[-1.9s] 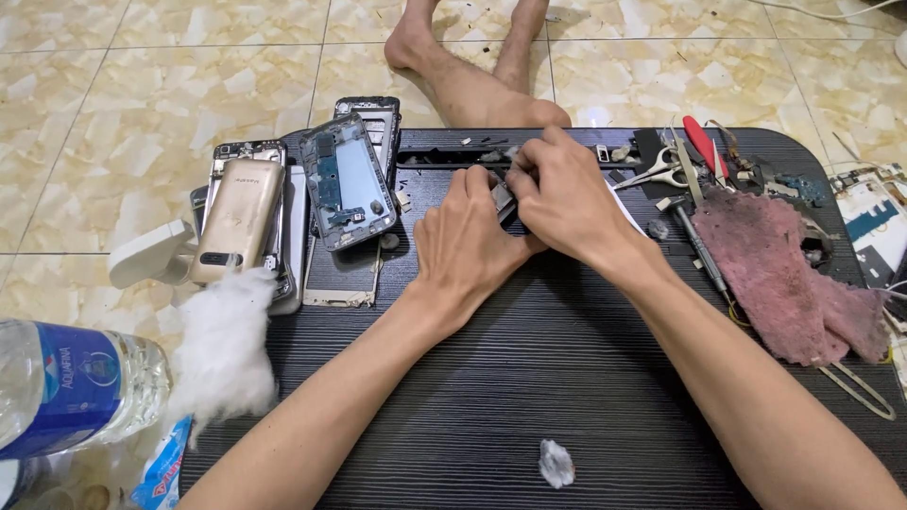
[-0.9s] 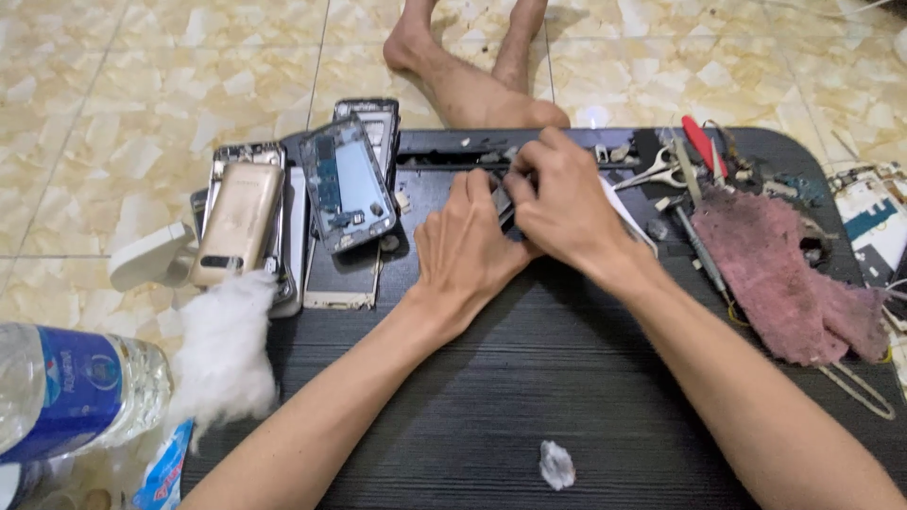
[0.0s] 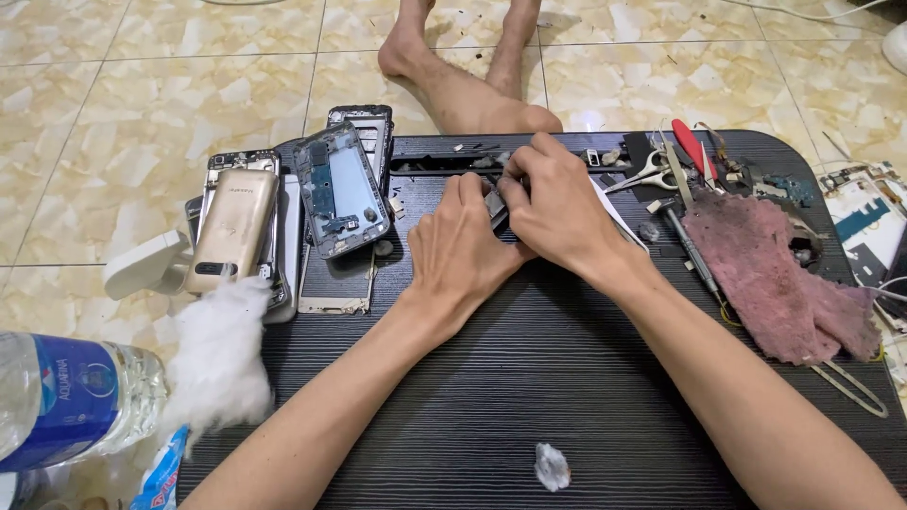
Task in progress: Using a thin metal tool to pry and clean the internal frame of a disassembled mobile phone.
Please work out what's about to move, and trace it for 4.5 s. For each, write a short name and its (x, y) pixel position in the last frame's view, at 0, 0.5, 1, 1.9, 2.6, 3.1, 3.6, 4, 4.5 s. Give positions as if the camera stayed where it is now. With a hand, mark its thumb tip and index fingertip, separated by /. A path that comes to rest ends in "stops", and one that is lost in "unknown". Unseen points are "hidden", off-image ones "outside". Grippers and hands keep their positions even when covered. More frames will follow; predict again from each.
silver phone midframe with rectangular opening: (496, 205) (493, 205) (494, 205) (495, 205) (501, 199) (528, 199) (515, 201) stops
thin dark flat pry blade: hidden hidden hidden hidden (502, 144) (570, 145) (582, 153) (573, 155) (560, 153)
left hand: (527, 241)/(483, 198) (529, 235)/(480, 193) (534, 242)/(484, 194) (535, 238)/(483, 194) (539, 233)/(485, 189) (544, 244)/(496, 182) (530, 245)/(497, 177) (515, 251)/(505, 179) (532, 249)/(492, 169)
right hand: (506, 181)/(513, 192) (504, 180)/(513, 189) (500, 176)/(509, 184) (498, 176)/(506, 180) (513, 143)/(511, 151) (576, 151)/(570, 156) (589, 157)/(579, 162) (576, 162)/(571, 170) (566, 163)/(567, 165)

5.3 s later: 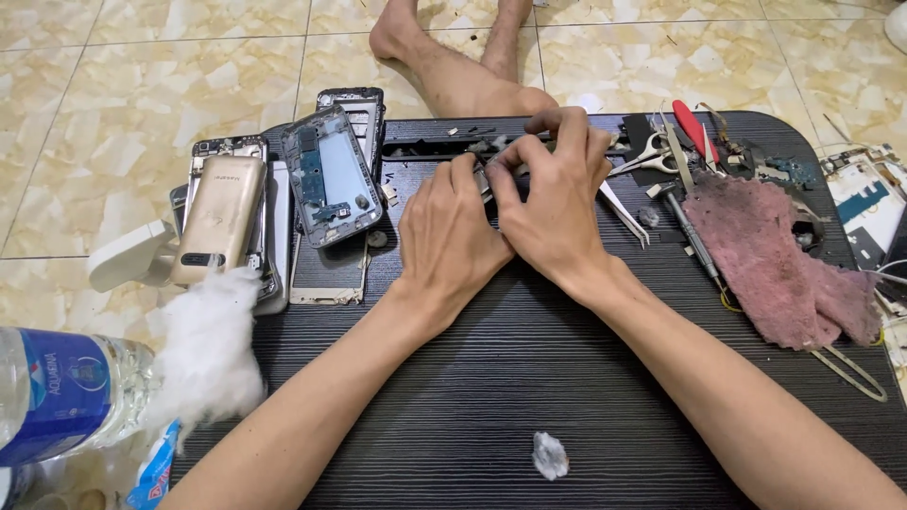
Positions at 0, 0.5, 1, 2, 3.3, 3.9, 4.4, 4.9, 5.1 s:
silver phone midframe with rectangular opening: (486, 187) (484, 185) (484, 186) (517, 153) (485, 193) stops
left hand: (506, 214)/(471, 161) (507, 211)/(463, 158) (514, 210)/(465, 158) (532, 182)/(413, 111) (455, 146)/(450, 117) stops
right hand: (491, 165)/(506, 173) (489, 164)/(503, 178) (486, 163)/(500, 173) (603, 133)/(603, 136) (524, 190)/(519, 180) (520, 193)/(517, 191) (517, 200)/(519, 194) (529, 194)/(528, 194) (519, 203)/(518, 198)

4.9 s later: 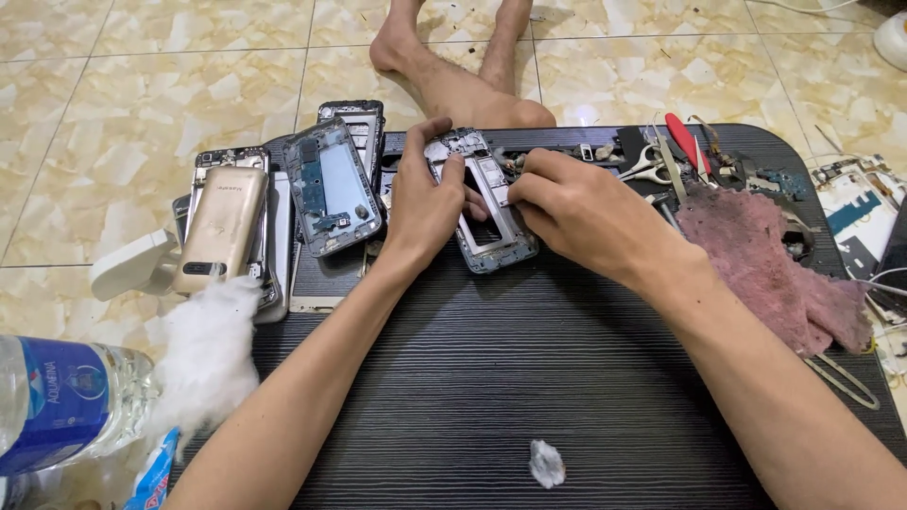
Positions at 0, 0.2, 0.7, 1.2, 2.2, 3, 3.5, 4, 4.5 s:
right hand: (525, 200)/(524, 200) (515, 208)/(514, 204) (505, 213)/(509, 206) (501, 213)/(510, 205) (505, 209)/(516, 201) (502, 210)/(520, 203) (521, 177)/(525, 174) (506, 202)/(503, 199) (512, 198)/(515, 196)

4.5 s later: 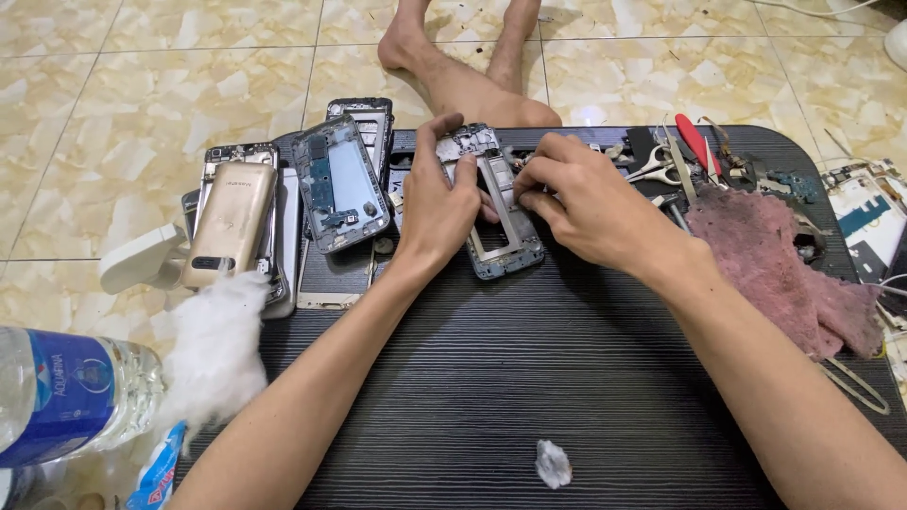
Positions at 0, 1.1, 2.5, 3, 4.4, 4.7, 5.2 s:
silver phone midframe with rectangular opening: (489, 201) (488, 200) (490, 196) (477, 175) (488, 188) (491, 196) (473, 145)
thin dark flat pry blade: hidden hidden (516, 165) (537, 158) hidden hidden hidden
curved metal tweezers: (587, 167) (587, 167) (587, 167) (587, 167) hidden (584, 209) (465, 211)
left hand: (463, 160)/(456, 117) (461, 158)/(456, 115) (462, 153)/(449, 120) (444, 144)/(413, 112) (460, 157)/(434, 119) (472, 164)/(449, 115) (474, 176)/(457, 116)
right hand: (522, 198)/(524, 196) (518, 204)/(519, 203) (538, 175)/(529, 171) (547, 168)/(540, 144) (598, 164)/(610, 159) (623, 109)/(582, 192) (421, 206)/(415, 192)

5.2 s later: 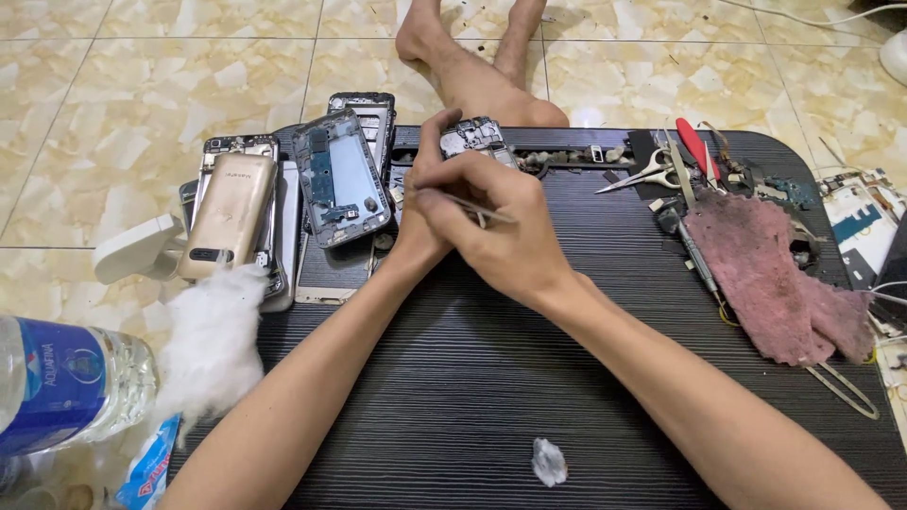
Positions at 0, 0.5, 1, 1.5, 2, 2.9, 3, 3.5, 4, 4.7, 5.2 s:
silver phone midframe with rectangular opening: (475, 142) (489, 176) (461, 132) (468, 166) (468, 170) stops
curved metal tweezers: (468, 207) (409, 230) (466, 206) (571, 194) (563, 202) (555, 212) (567, 198) (555, 214) (569, 200) (561, 206) (556, 211)
small grey cotton wad: (371, 204) (371, 204) (440, 181) (507, 158) (505, 163) (495, 175) (505, 160) (494, 177) (500, 169) (494, 173) (491, 178)
left hand: (476, 172)/(459, 113) (472, 162)/(455, 108) (480, 177)/(441, 102) (437, 139)/(402, 103) stops
right hand: (424, 201)/(418, 187) (394, 227)/(388, 213) (430, 205)/(433, 197) (540, 179)/(552, 180) (533, 185)/(542, 190) (518, 198)/(530, 204) (531, 184)/(542, 190) (517, 198)/(529, 205) (534, 188)/(545, 193) (526, 195)/(537, 200) (519, 198)/(530, 205)

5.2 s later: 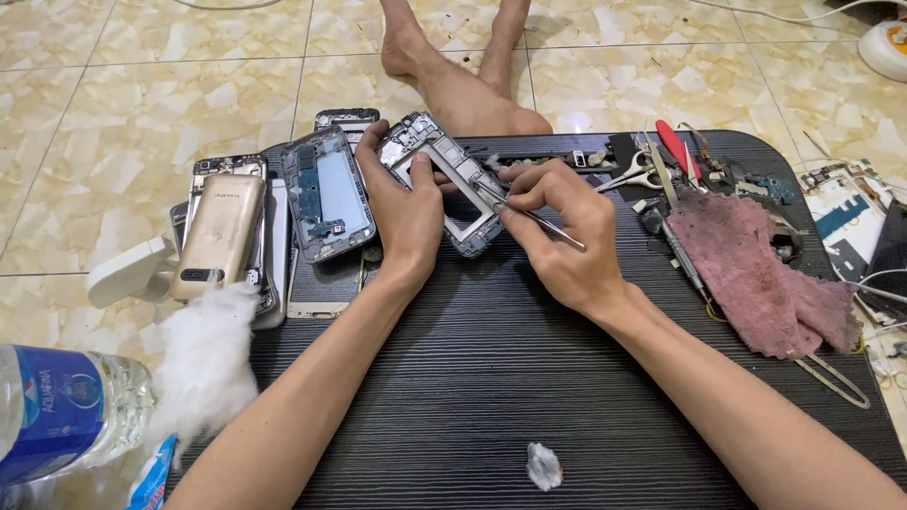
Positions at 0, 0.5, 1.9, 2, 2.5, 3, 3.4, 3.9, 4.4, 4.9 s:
silver phone midframe with rectangular opening: (446, 183) (448, 182) (450, 184) (447, 184) (452, 186) (452, 184) (455, 183) (445, 177) (439, 172) (438, 159)
curved metal tweezers: (534, 217) (542, 206) (551, 202) (532, 216) (532, 200) (539, 196) (552, 184) (548, 198) (547, 194) (535, 196)
small grey cotton wad: (475, 186) (480, 176) (490, 164) (473, 180) (470, 170) (482, 159) (488, 151) (479, 173) (476, 170) (469, 170)
left hand: (416, 154)/(382, 120) (415, 155)/(381, 121) (418, 155)/(377, 125) (417, 157)/(376, 126) (428, 158)/(390, 124) (428, 160)/(390, 121) (427, 156)/(390, 121) (415, 151)/(369, 120) (415, 148)/(352, 125) (444, 145)/(441, 140)
right hand: (500, 205)/(511, 212) (509, 195)/(520, 200) (519, 189)/(529, 193) (498, 206)/(507, 209) (499, 193)/(508, 193) (507, 183)/(516, 186) (518, 181)/(529, 179) (512, 190)/(525, 191) (516, 190)/(529, 188) (508, 196)/(518, 190)

